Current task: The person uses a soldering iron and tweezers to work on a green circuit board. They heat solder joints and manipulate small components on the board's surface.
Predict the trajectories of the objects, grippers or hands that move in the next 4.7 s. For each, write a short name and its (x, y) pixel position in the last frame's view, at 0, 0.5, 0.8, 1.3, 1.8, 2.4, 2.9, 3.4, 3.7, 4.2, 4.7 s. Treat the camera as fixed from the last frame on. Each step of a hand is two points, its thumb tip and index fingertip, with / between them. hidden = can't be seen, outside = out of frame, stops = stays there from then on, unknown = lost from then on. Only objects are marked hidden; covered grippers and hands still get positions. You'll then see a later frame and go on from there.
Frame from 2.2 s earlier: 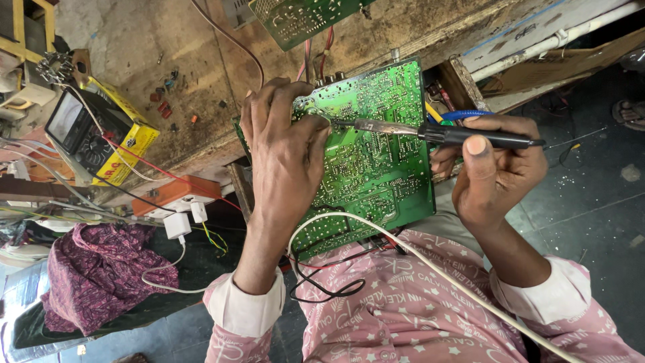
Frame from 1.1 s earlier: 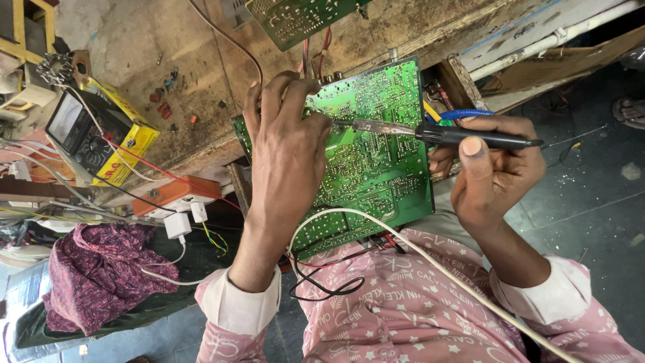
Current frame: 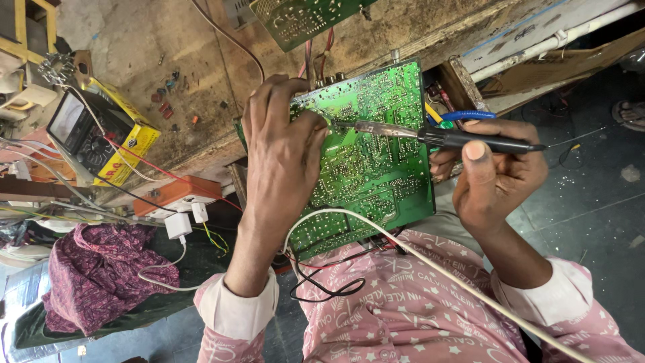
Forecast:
left hand: (325, 133)/(319, 128) (331, 133)/(329, 125) (333, 135)/(331, 125) (331, 134)/(331, 125) (331, 134)/(331, 128) (333, 131)/(333, 126) (334, 132)/(331, 126) (288, 148)/(280, 130) (259, 183)/(247, 163) (249, 224)/(231, 200) (256, 219)/(239, 199)
right hand: (479, 147)/(477, 129) (479, 148)/(479, 131) (481, 143)/(477, 129) (483, 135)/(479, 125) (482, 136)/(478, 125) (483, 137)/(478, 125) (482, 137)/(478, 125) (484, 139)/(478, 127) (480, 144)/(480, 130) (474, 149)/(477, 134) (476, 149)/(478, 134)

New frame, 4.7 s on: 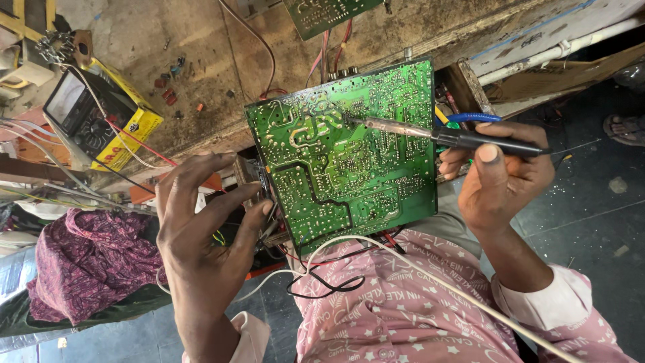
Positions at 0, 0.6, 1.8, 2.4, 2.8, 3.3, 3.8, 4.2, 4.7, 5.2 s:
left hand: (267, 208)/(252, 186) (270, 165)/(254, 137) (271, 168)/(255, 139) (270, 169)/(255, 140) (270, 168)/(254, 140) (271, 169)/(254, 141) (271, 168)/(254, 142) (271, 168)/(254, 140) stops
right hand: (489, 147)/(490, 134) (505, 143)/(498, 130) (485, 156)/(485, 138) (484, 157)/(475, 140) (484, 159)/(477, 141) (488, 156)/(478, 137) stops

